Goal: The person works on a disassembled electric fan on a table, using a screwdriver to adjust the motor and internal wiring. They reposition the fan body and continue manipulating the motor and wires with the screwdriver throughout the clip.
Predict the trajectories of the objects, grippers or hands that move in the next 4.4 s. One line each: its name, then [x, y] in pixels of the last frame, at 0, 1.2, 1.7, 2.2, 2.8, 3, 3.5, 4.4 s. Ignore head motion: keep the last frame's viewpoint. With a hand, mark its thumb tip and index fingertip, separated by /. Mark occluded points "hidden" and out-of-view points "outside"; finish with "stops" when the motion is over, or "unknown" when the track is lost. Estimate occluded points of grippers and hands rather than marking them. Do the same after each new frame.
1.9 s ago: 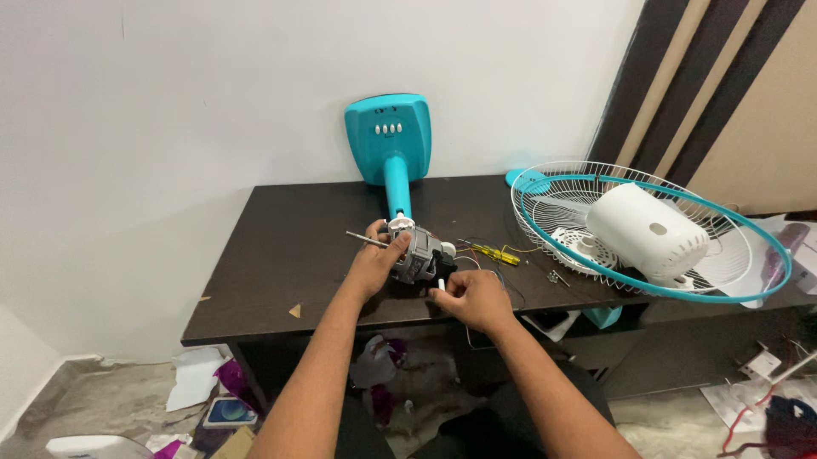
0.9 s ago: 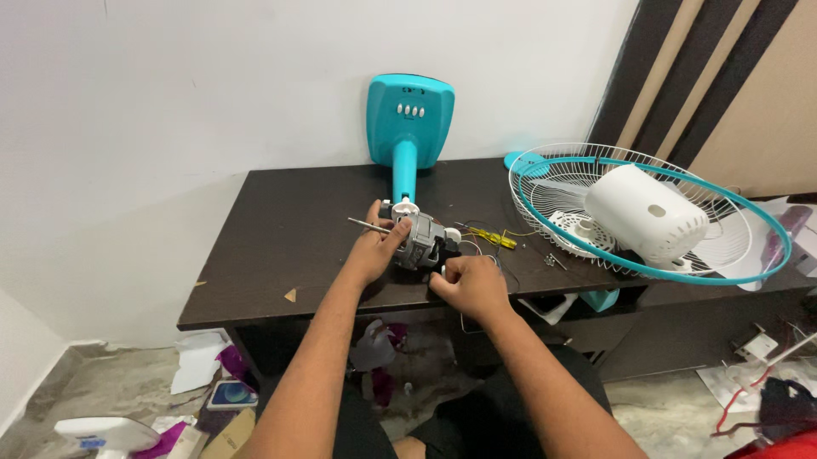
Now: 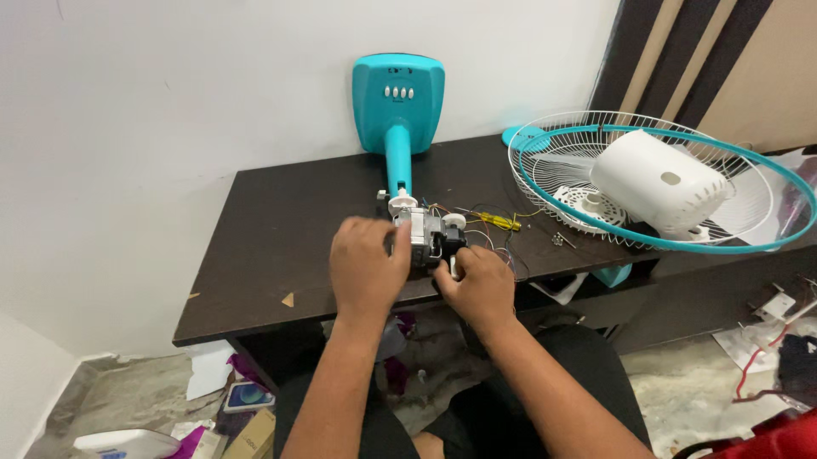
black gearbox cover with white oscillation pin: [452, 258] [467, 276] [458, 277] [464, 326] [438, 345] [435, 351] [420, 342] [438, 348]
small white plastic gear: hidden [455, 265] [455, 265] [455, 265] [455, 265] [455, 265] [455, 265] [509, 278]
left hand: [407, 228]/[395, 233] [472, 216]/[440, 221] [473, 214]/[439, 218] [448, 214]/[426, 204] [440, 361]/[445, 353] [435, 364]/[442, 359] [431, 350]/[428, 352] [435, 366]/[443, 364]
right hand: [441, 268]/[460, 275] [447, 289]/[461, 305] [447, 293]/[464, 306] [451, 343]/[466, 358] [437, 368]/[443, 352] [436, 375]/[444, 367] [489, 315]/[497, 312] [502, 284]/[518, 276]

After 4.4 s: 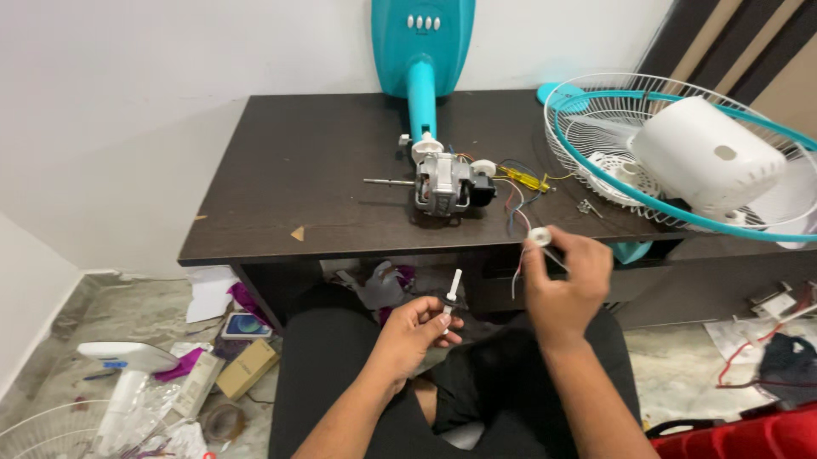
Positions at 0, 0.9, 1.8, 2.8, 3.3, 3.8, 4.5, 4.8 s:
black gearbox cover with white oscillation pin: [451, 302] [459, 315] [474, 329] [492, 329] [650, 230] [644, 223] [588, 167] [563, 162]
small white plastic gear: [540, 236] [583, 209] [577, 191] [584, 190] stops
left hand: [446, 319]/[454, 318] [455, 325]/[461, 327] [465, 341]/[468, 340] [471, 332]/[470, 302] [453, 313]/[443, 297] [451, 319]/[447, 305] [459, 320]/[455, 310] [459, 320]/[454, 312]
right hand: [530, 243]/[548, 237] [552, 235]/[561, 223] [529, 210]/[559, 196] [511, 330]/[517, 314] [671, 248]/[681, 248] [668, 236]/[675, 237] [594, 184]/[601, 186] [572, 171]/[579, 175]

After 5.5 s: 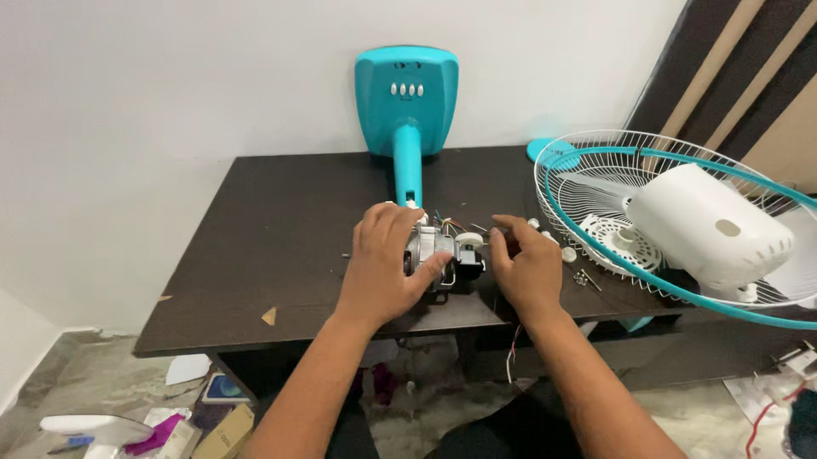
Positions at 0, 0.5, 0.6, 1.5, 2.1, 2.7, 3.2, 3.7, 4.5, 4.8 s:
teal fan stand with exposed motor and wires: [407, 157] [408, 159] [408, 159] [404, 162] [416, 168] [398, 170] [397, 168] [395, 171] [390, 170] [403, 168]
yellow screwdriver: [521, 257] [521, 257] [521, 257] [521, 257] [502, 250] [498, 248] [490, 253] [507, 250] [577, 245] [466, 297]
left hand: [441, 259]/[420, 222] [425, 264]/[413, 223] [425, 265]/[412, 224] [411, 266]/[412, 228] [382, 268]/[365, 240] [355, 268]/[342, 229] [358, 272]/[356, 244] [357, 277]/[359, 255] [353, 283]/[355, 264] [395, 222]/[380, 198]
right hand: [495, 235]/[497, 224] [490, 257]/[489, 242] [487, 260]/[486, 247] [507, 251]/[495, 230] [512, 266]/[507, 251] [504, 260]/[503, 246] [505, 262]/[500, 243] [504, 257]/[512, 240] [560, 235]/[566, 229] [474, 288]/[468, 301]

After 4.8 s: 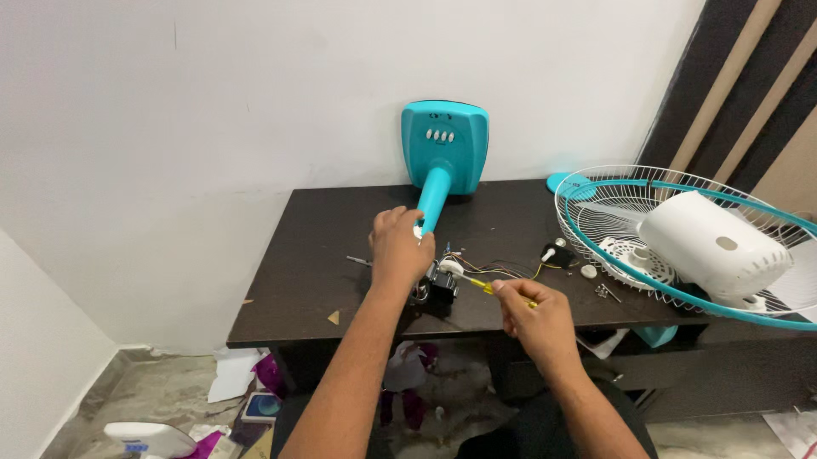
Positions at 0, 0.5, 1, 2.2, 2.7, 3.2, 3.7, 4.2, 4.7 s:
teal fan stand with exposed motor and wires: [434, 191] [437, 192] [437, 192] [447, 194] stops
yellow screwdriver: [492, 289] [476, 291] [476, 291] [460, 291] [454, 288] [455, 285] [456, 285] [463, 291] [457, 294]
left hand: [430, 233]/[418, 214] [438, 245]/[412, 238] [429, 249]/[411, 238] [424, 246]/[418, 243] [423, 246]/[417, 243] [426, 248]/[419, 246] [426, 247]/[416, 244] [432, 251]/[418, 247] [434, 252]/[421, 249]
right hand: [498, 284]/[492, 295] [485, 282]/[475, 301] [486, 283]/[477, 304] [469, 294]/[466, 292] [460, 300]/[460, 283] [459, 284]/[462, 310] [457, 290]/[466, 296] [466, 283]/[466, 310] [460, 297]/[462, 311]

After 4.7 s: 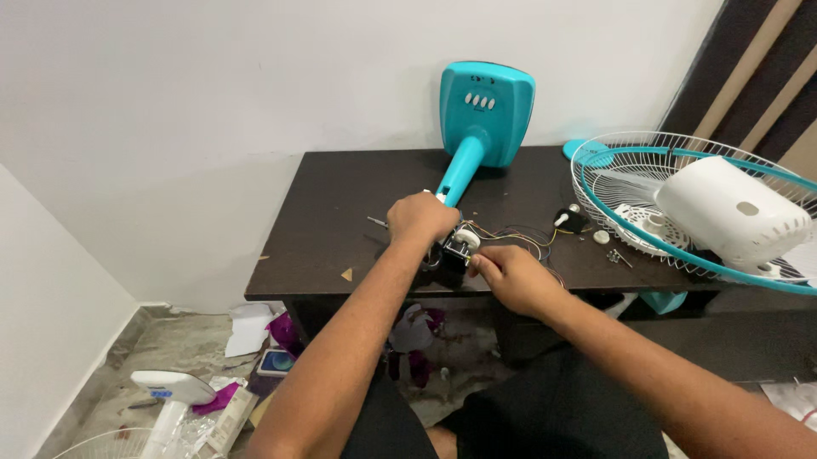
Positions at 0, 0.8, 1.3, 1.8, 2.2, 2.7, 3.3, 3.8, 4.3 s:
teal fan stand with exposed motor and wires: [465, 159] [469, 163] [486, 164] [486, 166] [478, 168] stops
right hand: [473, 262]/[475, 275] [482, 275]/[479, 262] [489, 262]/[480, 267] [482, 256]/[471, 275] [478, 254]/[478, 272] [475, 264]/[488, 258] [485, 251]/[487, 269] [480, 258]/[484, 272] [486, 267]/[495, 262]

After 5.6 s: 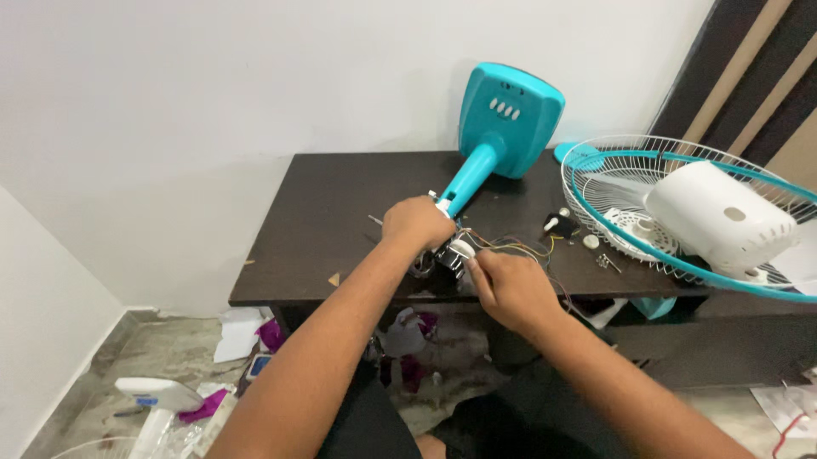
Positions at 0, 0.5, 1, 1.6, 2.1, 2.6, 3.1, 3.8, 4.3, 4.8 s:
teal fan stand with exposed motor and wires: [476, 167] [482, 174] [460, 182] [462, 180] [452, 182] [437, 188] [413, 199] [437, 220] stops
yellow screwdriver: hidden [466, 247] [471, 246] [499, 236] [518, 228] [542, 233] [538, 230] [548, 234] [414, 236] [361, 243]
left hand: [448, 228]/[432, 223] [425, 212]/[414, 203] [383, 197]/[361, 191] [381, 201]/[360, 188] [375, 204]/[356, 193] [350, 208]/[333, 196] [314, 218]/[303, 205] [329, 222]/[322, 204] [305, 232]/[283, 225] [324, 258]/[288, 220]
right hand: [477, 267]/[485, 273] [467, 256]/[471, 249] [466, 254]/[456, 236] [492, 245]/[487, 222] [507, 236]/[505, 218] [513, 241]/[542, 210] [516, 237]/[535, 207] [531, 240]/[536, 223] [405, 259]/[419, 231] [371, 239]/[368, 247]

